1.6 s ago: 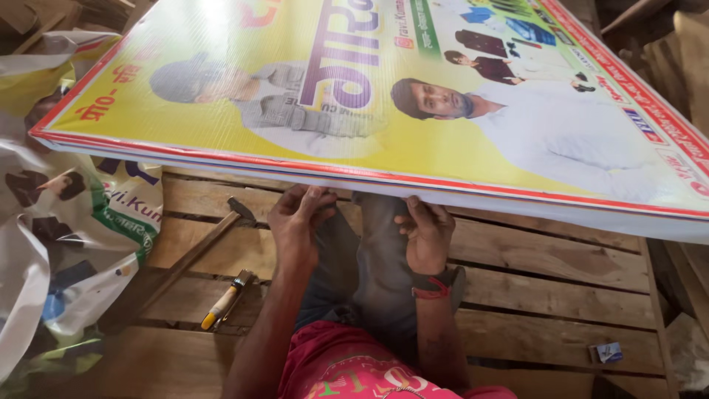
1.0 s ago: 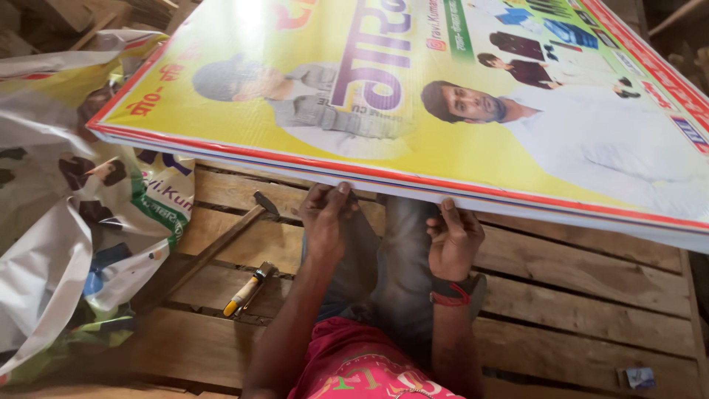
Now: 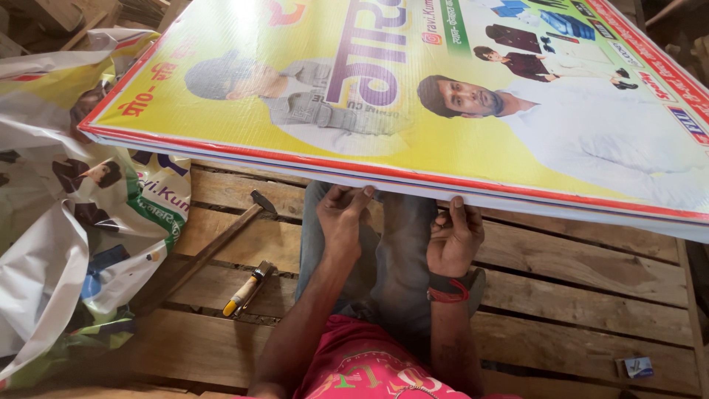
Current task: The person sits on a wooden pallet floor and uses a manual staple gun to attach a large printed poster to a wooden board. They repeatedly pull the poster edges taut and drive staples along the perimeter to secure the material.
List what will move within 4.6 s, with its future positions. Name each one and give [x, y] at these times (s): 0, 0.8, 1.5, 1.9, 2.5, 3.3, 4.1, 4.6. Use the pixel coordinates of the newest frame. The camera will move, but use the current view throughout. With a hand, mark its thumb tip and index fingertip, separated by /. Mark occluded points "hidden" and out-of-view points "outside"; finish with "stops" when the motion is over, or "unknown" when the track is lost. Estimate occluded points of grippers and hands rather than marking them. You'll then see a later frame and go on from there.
board covered with yellow printed poster: [410, 91] [404, 99] [420, 98] [425, 95] [425, 89] [426, 90] [408, 97] [411, 97]
left hand: [370, 189]/[364, 187] [382, 202]/[380, 198] [379, 206]/[371, 210] [384, 203]/[379, 211] [383, 203]/[383, 214] [394, 205]/[390, 214] [392, 198]/[388, 204] [398, 199]/[396, 202]
right hand: [459, 199]/[462, 202] [453, 210]/[452, 212] [435, 215]/[430, 213] [437, 214]/[434, 217] [426, 208]/[422, 211] [443, 214]/[436, 221] [431, 204]/[446, 211] [438, 203]/[451, 200]

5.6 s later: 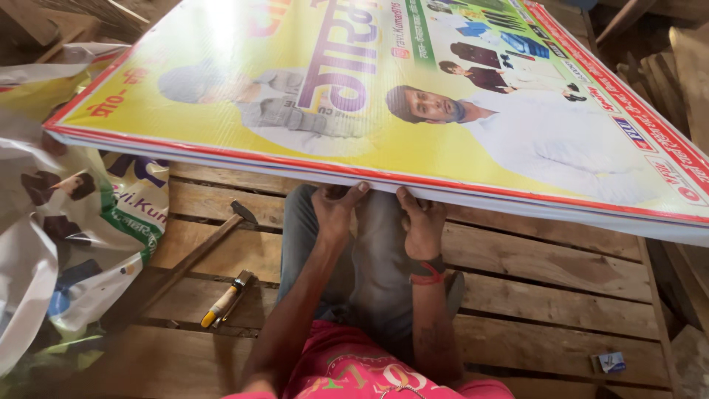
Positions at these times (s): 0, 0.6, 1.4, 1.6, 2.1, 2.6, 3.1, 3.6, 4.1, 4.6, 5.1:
board covered with yellow printed poster: [379, 94] [377, 86] [395, 84] [393, 86] [391, 86] [379, 86] [379, 94] [382, 96] stops
metal staple gun with yellow handle: [231, 295] [231, 295] [231, 295] [231, 295] [237, 288] [259, 229] [349, 215] [351, 209] stops
left hand: [364, 185]/[358, 174] [367, 179]/[365, 171] [265, 237]/[254, 223] [237, 290]/[221, 275] [239, 305]/[232, 298] [264, 264]/[254, 249] [344, 257]/[340, 213] [352, 243]/[341, 215] [350, 264]/[349, 235] [358, 236]/[344, 214] [357, 222]/[343, 222]
right hand: [402, 191]/[414, 188] [379, 174]/[390, 165] [372, 185]/[384, 173] [372, 185]/[384, 174] [375, 187]/[387, 174] [370, 177]/[379, 167] [371, 184]/[378, 174] stops

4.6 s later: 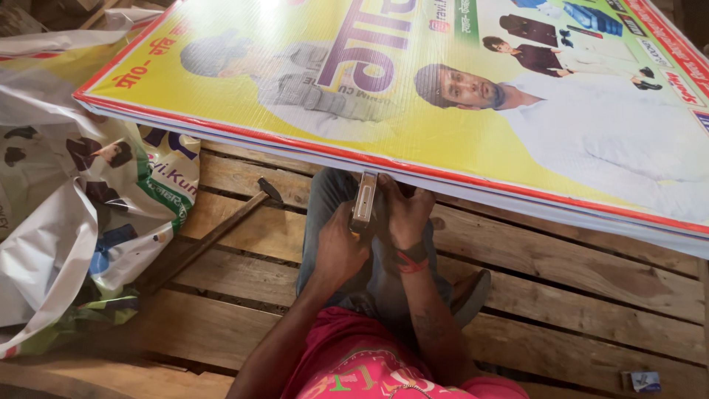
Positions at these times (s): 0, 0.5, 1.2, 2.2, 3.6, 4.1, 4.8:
metal staple gun with yellow handle: [363, 202] [367, 200] [263, 230] [238, 241] [238, 241] [238, 241] [246, 235]
left hand: [372, 227]/[360, 203] [373, 211]/[358, 210] [265, 237]/[260, 237] [319, 172]/[323, 176] [312, 172]/[307, 181] [315, 205]/[318, 209] [257, 260]/[242, 228]
right hand: [383, 176]/[391, 169] [386, 176]/[395, 169] [423, 186]/[450, 164] [461, 178]/[479, 163] [323, 168]/[329, 157] [325, 169]/[331, 161] [318, 169]/[328, 155]

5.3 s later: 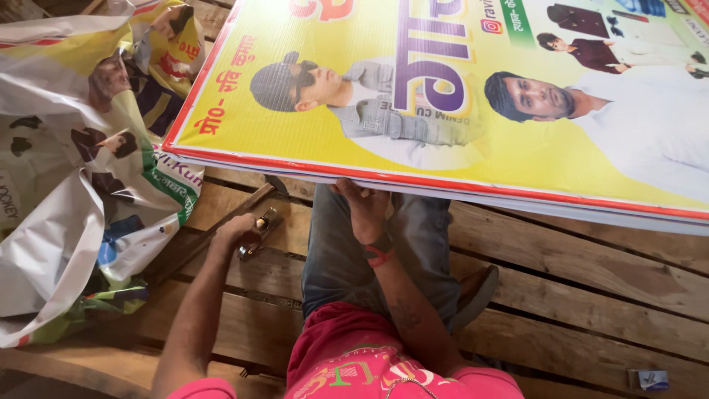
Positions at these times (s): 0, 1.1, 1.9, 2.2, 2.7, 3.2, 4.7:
board covered with yellow printed poster: [443, 94] [441, 87] [435, 97] [422, 85] [424, 101] [437, 117] [414, 107]
metal staple gun with yellow handle: [259, 231] [324, 213] [328, 209] [325, 209] [325, 213] [296, 250] [265, 213]
left hand: [259, 236]/[257, 230] [324, 252]/[316, 211] [338, 233]/[321, 212] [338, 222]/[321, 207] [335, 227]/[323, 211] [310, 277]/[310, 258] [274, 253]/[265, 209]
right hand: [342, 180]/[349, 172] [347, 179]/[351, 170] [348, 181]/[349, 176] [350, 176]/[348, 172] [345, 179]/[350, 167] [342, 192]/[339, 184] [292, 183]/[295, 170]

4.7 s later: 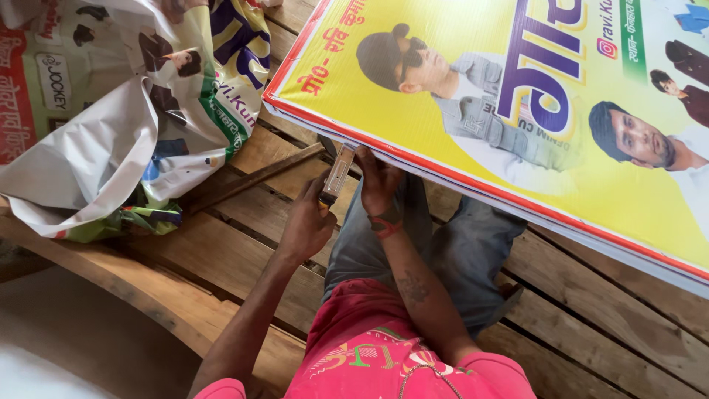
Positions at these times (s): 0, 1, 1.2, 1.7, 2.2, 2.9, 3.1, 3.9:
board covered with yellow printed poster: [521, 105] [517, 103] [527, 96] [542, 127] [526, 106] [520, 98] [520, 104] [517, 106]
metal staple gun with yellow handle: [338, 175] [334, 173] [336, 177] [310, 213] [325, 217] [411, 188] [414, 188] [410, 182]
left hand: [328, 216]/[331, 169] [345, 175]/[341, 171] [343, 184]/[332, 174] [322, 222]/[322, 224] [331, 232]/[333, 228] [388, 224]/[397, 178] [392, 223]/[397, 177] [401, 208]/[395, 178]
right hand: [363, 150]/[368, 137] [358, 149]/[361, 138] [360, 143]/[364, 131] [451, 191]/[443, 180] [463, 170]/[435, 147] [434, 159]/[424, 159] [432, 160]/[417, 158] [427, 156]/[419, 154]

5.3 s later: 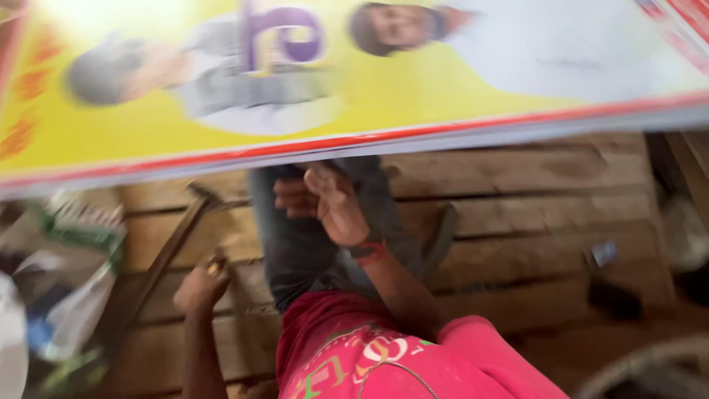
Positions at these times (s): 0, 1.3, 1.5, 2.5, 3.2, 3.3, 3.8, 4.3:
board covered with yellow printed poster: [332, 67] [356, 58] [353, 57] [358, 38] [368, 73] stops
left hand: [228, 267]/[211, 264] [261, 168]/[264, 146] [253, 156]/[257, 134] [274, 154]/[273, 150] [288, 145]/[283, 150] [295, 152]/[291, 150] [359, 163]/[371, 158] [392, 168]/[398, 156]
right hand: [319, 175]/[300, 167] [540, 134]/[537, 140] [594, 117]/[567, 130] [516, 156]/[514, 166] [576, 156]/[572, 158] [572, 163]/[566, 161] [477, 157]/[474, 160] [479, 150]/[479, 159]

